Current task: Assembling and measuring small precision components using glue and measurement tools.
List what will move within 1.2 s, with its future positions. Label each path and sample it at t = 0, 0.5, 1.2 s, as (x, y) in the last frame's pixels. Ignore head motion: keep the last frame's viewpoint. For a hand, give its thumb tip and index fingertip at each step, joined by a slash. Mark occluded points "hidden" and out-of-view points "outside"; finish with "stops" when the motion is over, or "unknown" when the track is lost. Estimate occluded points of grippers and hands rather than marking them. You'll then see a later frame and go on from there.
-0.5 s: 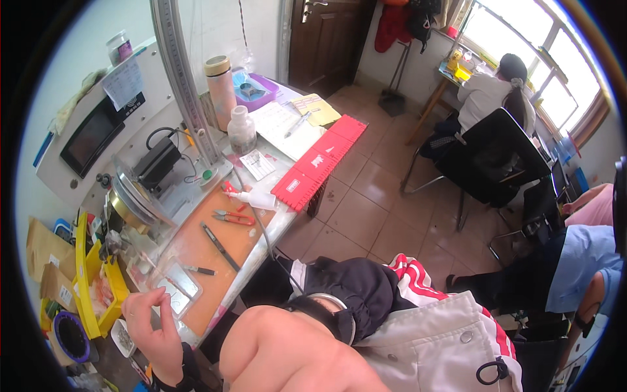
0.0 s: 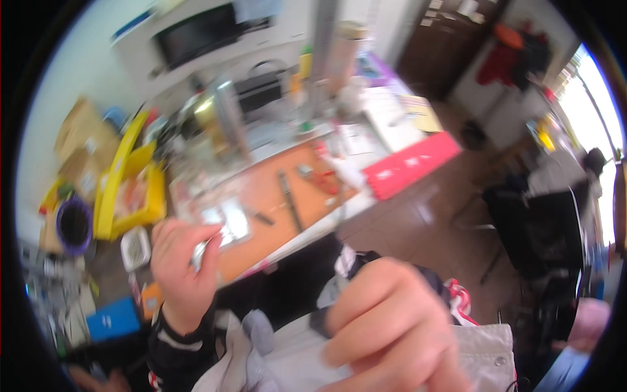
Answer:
small thin metal component: (200, 254) (227, 228) (215, 202)
left hand: (218, 232)/(218, 228) (206, 235)/(206, 226) (201, 213)/(197, 200)
right hand: (383, 377)/outside (230, 240)/(231, 234) (220, 207)/(221, 217)

